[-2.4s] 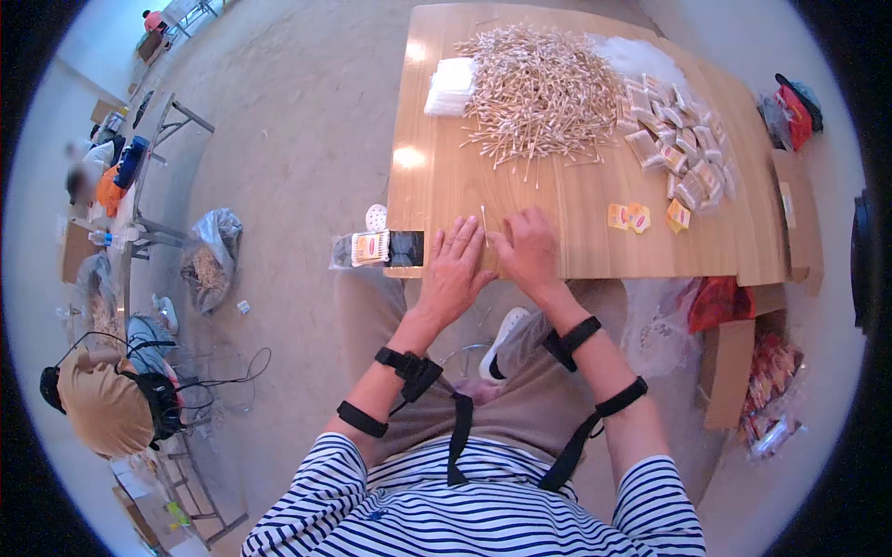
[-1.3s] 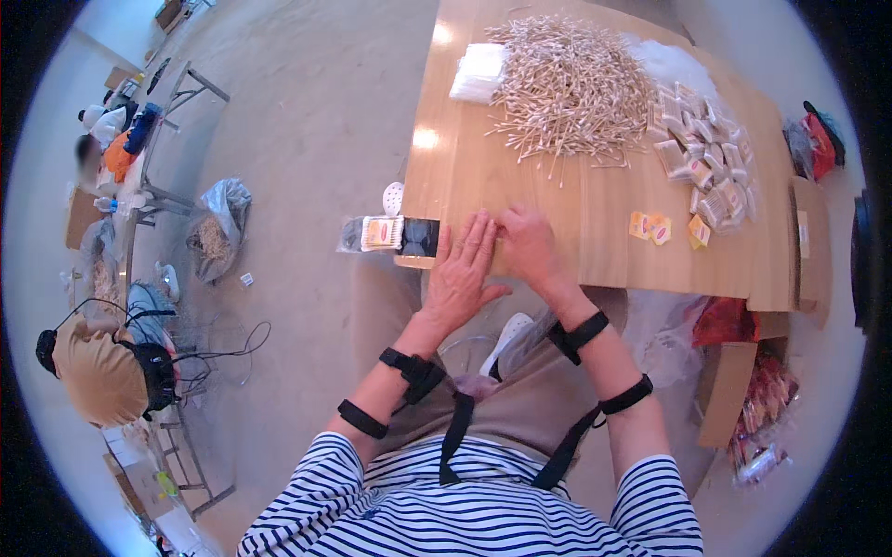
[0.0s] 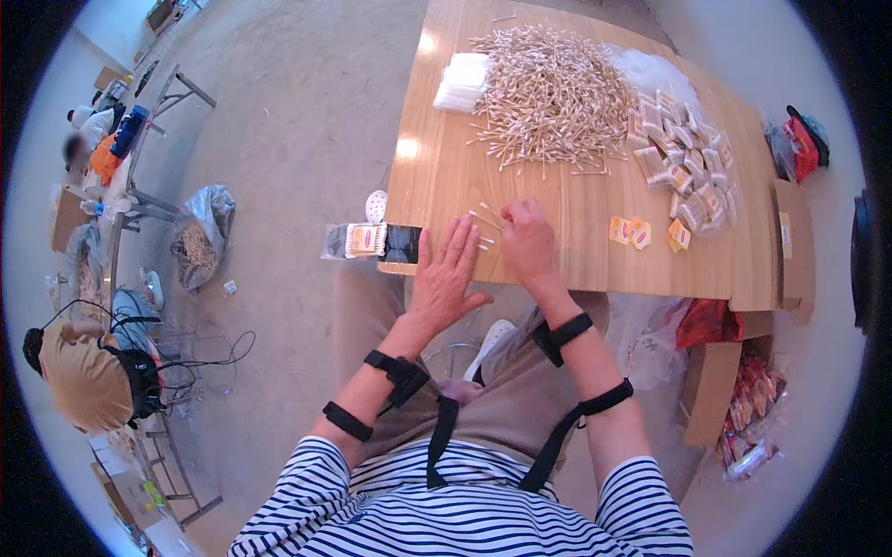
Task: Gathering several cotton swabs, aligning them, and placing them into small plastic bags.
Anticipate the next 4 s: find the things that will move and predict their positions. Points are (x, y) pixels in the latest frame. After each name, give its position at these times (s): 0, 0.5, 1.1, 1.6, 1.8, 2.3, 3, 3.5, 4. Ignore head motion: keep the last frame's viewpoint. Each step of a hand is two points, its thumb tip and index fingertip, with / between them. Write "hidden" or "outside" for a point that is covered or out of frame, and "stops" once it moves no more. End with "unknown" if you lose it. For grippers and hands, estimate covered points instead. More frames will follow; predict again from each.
right hand: (505, 221)/(506, 217) (506, 162)/(524, 166) (540, 196)/(545, 190) (556, 181)/(558, 180) (535, 199)/(536, 197) (505, 204)/(506, 199) (517, 195)/(509, 174) (533, 128)/(527, 114) (524, 178)/(529, 165)

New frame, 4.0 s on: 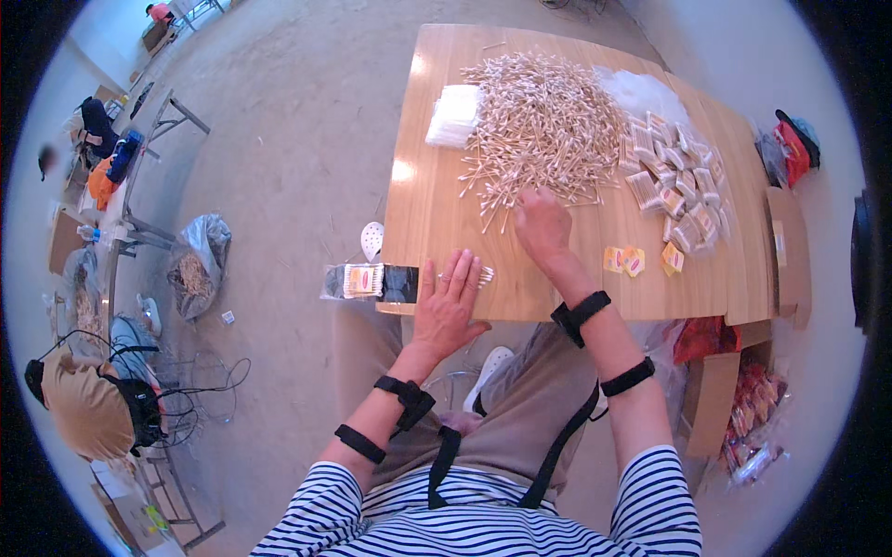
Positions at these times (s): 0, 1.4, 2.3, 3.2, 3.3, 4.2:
right hand: (519, 211)/(523, 197) (498, 253)/(497, 251) (503, 250)/(512, 247) stops

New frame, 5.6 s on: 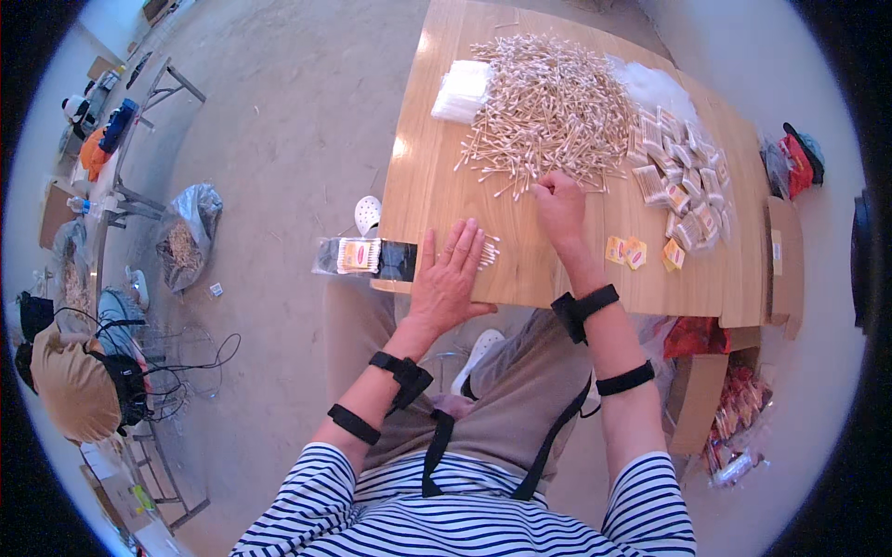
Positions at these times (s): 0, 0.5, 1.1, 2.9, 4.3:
right hand: (537, 186)/(540, 188) (536, 186)/(543, 188) (568, 186)/(571, 171) (527, 213)/(533, 206) (474, 286)/(477, 232)

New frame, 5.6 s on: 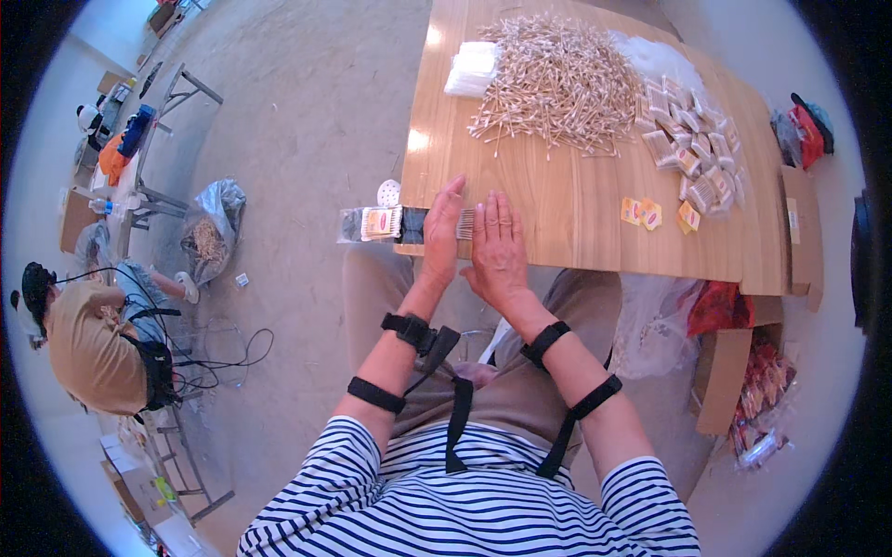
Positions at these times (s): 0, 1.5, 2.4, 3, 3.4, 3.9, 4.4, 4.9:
bunch of wooden cotton swabs: (474, 224) (483, 222) (479, 221) (476, 221) (478, 220) (479, 222) (445, 226) (419, 220)
left hand: (451, 196)/(459, 179) (463, 266)/(472, 214) (461, 267)/(468, 215) (454, 256)/(451, 207) (462, 293)/(445, 239) (374, 214)/(389, 216) (383, 212)/(391, 211) (379, 211)/(386, 209)
right hand: (467, 266)/(481, 206) (493, 266)/(504, 204) (486, 269)/(491, 202) (473, 271)/(483, 204) (474, 270)/(483, 204) (473, 274)/(486, 205) (440, 277)/(450, 208) (412, 274)/(424, 206)

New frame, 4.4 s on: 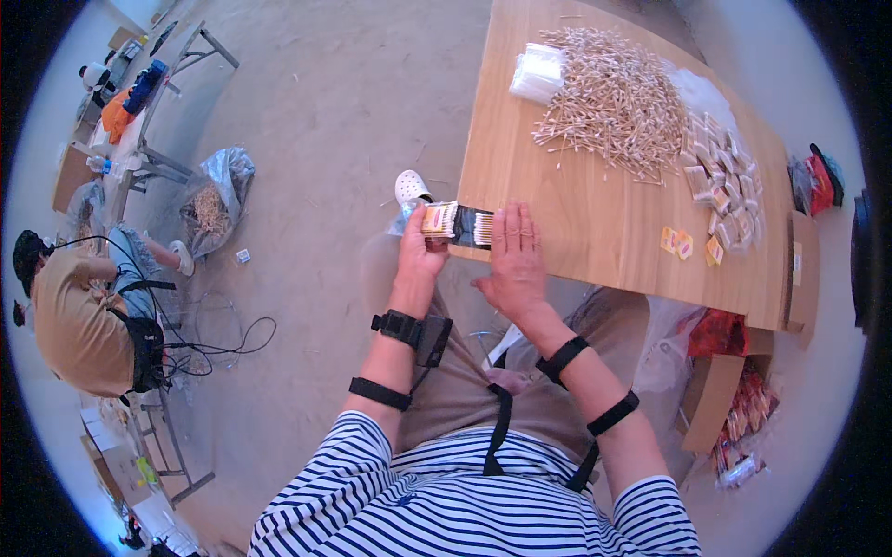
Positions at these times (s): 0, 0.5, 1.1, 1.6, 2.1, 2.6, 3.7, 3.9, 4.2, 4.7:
bunch of wooden cotton swabs: (492, 228) (466, 219) (467, 222) (468, 220) (455, 220) (453, 220) (446, 219) stops
left hand: (419, 204)/(427, 203) (419, 202)/(424, 201) (418, 200)/(421, 198) (421, 202)/(425, 200) (413, 202)/(417, 201) (414, 198)/(415, 194) (410, 194)/(413, 192) (415, 195)/(415, 191) (411, 196)/(413, 194) (403, 197)/(407, 199)
right hand: (478, 280)/(502, 212) (450, 274)/(475, 206) (459, 265)/(492, 202) (452, 258)/(498, 200) (459, 259)/(497, 200) (453, 268)/(482, 200) unknown

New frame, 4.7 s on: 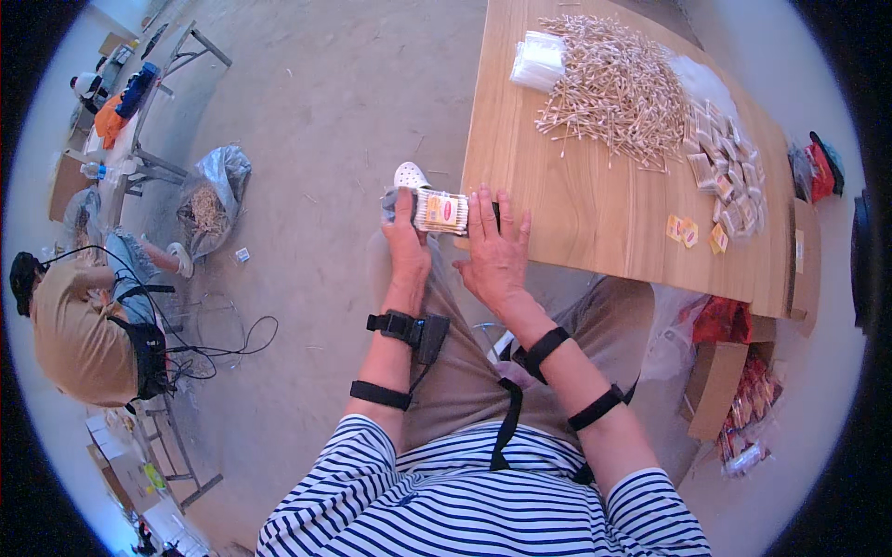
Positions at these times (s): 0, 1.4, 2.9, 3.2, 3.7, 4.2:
small clear plastic bag of swabs with yellow label: (438, 210) (426, 215) (413, 217) (414, 214) (432, 212) (432, 212)
bunch of wooden cotton swabs: (447, 212) (433, 215) (418, 218) (423, 215) (441, 212) (441, 212)
small cluster of wooden cotton swabs: hidden (555, 129) (552, 131) (575, 169) (567, 170) (556, 191)
left hand: (403, 191)/(407, 192) (405, 193)/(409, 194) (401, 196)/(413, 204) (378, 197)/(389, 196) (520, 216)/(499, 169) (551, 282)/(548, 217)
right hand: (460, 265)/(473, 198) (468, 252)/(475, 199) (518, 172)/(534, 136) (539, 222)/(548, 185) (587, 182)/(593, 177) (569, 187)/(576, 176)

